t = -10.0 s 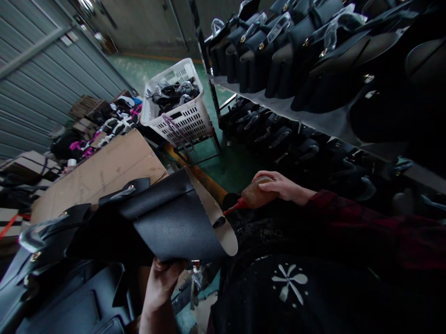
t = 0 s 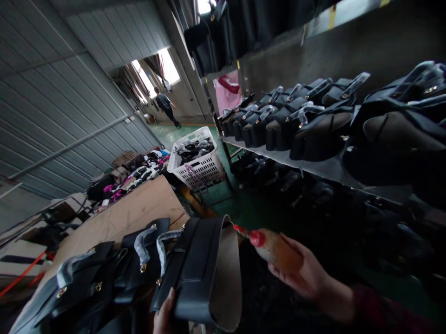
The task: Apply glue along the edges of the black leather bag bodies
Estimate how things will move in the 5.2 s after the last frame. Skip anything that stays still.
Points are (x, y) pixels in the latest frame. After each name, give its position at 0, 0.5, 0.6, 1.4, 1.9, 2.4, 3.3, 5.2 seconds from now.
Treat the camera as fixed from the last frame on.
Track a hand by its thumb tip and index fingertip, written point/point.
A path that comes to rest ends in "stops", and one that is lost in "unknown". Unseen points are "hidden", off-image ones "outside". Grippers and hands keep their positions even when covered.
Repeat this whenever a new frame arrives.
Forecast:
glue bottle with red nozzle: (276, 251) (280, 251) (281, 252) (284, 267) (284, 268) (290, 289) (296, 301) hidden
right hand: (274, 238)/(268, 240) (283, 240)/(281, 240) (283, 241)/(281, 241) (285, 255)/(282, 254) (284, 256)/(281, 256) (291, 273)/(286, 272) (296, 285)/(291, 284) unknown

